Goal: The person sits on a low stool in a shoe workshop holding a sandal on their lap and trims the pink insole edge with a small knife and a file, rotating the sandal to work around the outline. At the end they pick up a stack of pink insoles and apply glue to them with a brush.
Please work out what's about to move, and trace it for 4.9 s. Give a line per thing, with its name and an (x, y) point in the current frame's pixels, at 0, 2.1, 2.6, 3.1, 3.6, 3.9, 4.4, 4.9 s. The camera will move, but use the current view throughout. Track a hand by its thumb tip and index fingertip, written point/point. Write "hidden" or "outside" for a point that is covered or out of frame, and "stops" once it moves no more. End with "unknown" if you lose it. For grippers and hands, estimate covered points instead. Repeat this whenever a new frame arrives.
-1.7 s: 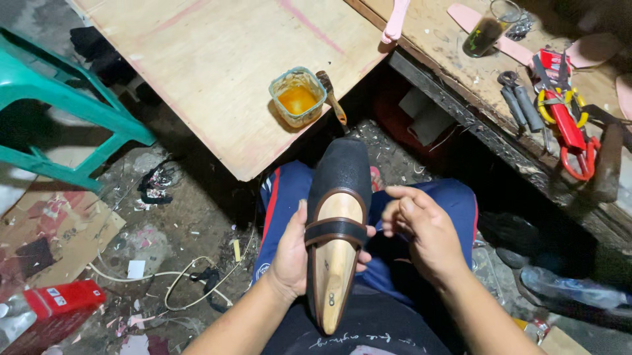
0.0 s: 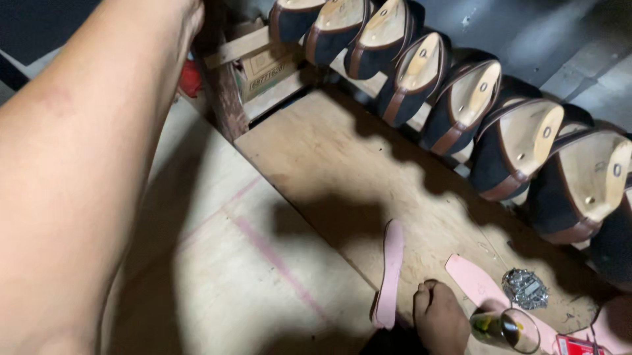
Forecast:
stack of pink insoles: (389, 274) (389, 274) (389, 274) (367, 343) outside outside outside outside
right hand: (423, 284)/(428, 283) outside (387, 306)/(393, 294) outside outside outside outside outside

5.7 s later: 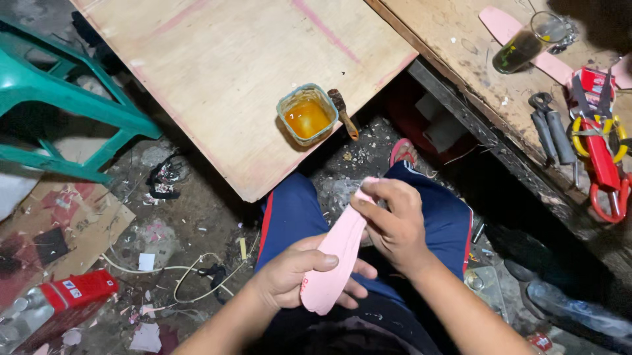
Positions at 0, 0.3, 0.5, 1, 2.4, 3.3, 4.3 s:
stack of pink insoles: (339, 248) (276, 206) (255, 173) (268, 95) (261, 241) (275, 216) (288, 217)
glue brush with wooden handle: (344, 113) (344, 113) (344, 111) (359, 106) (334, 105) (375, 106) (367, 143)
square plastic glue container: (307, 114) (307, 114) (307, 114) (322, 103) (325, 95) stops
left hand: (327, 252)/(362, 238) (291, 221)/(303, 208) (280, 190)/(284, 181) (299, 112)/(290, 98) (249, 227)/(278, 249) (273, 242)/(283, 191) (277, 241)/(296, 195)
right hand: (364, 212)/(362, 193) (342, 142)/(360, 121) (341, 125)/(349, 121) (354, 117)/(358, 107) (324, 116)/(326, 106) (375, 103)/(371, 97) (350, 150)/(352, 141)

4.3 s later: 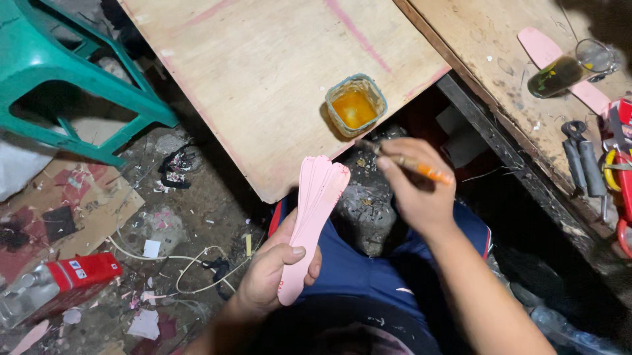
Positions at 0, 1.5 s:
stack of pink insoles: (311, 227) (299, 198)
glue brush with wooden handle: (403, 161) (317, 204)
left hand: (298, 249)/(318, 204) (299, 241)/(309, 224)
right hand: (381, 164)/(383, 156) (319, 210)/(318, 203)

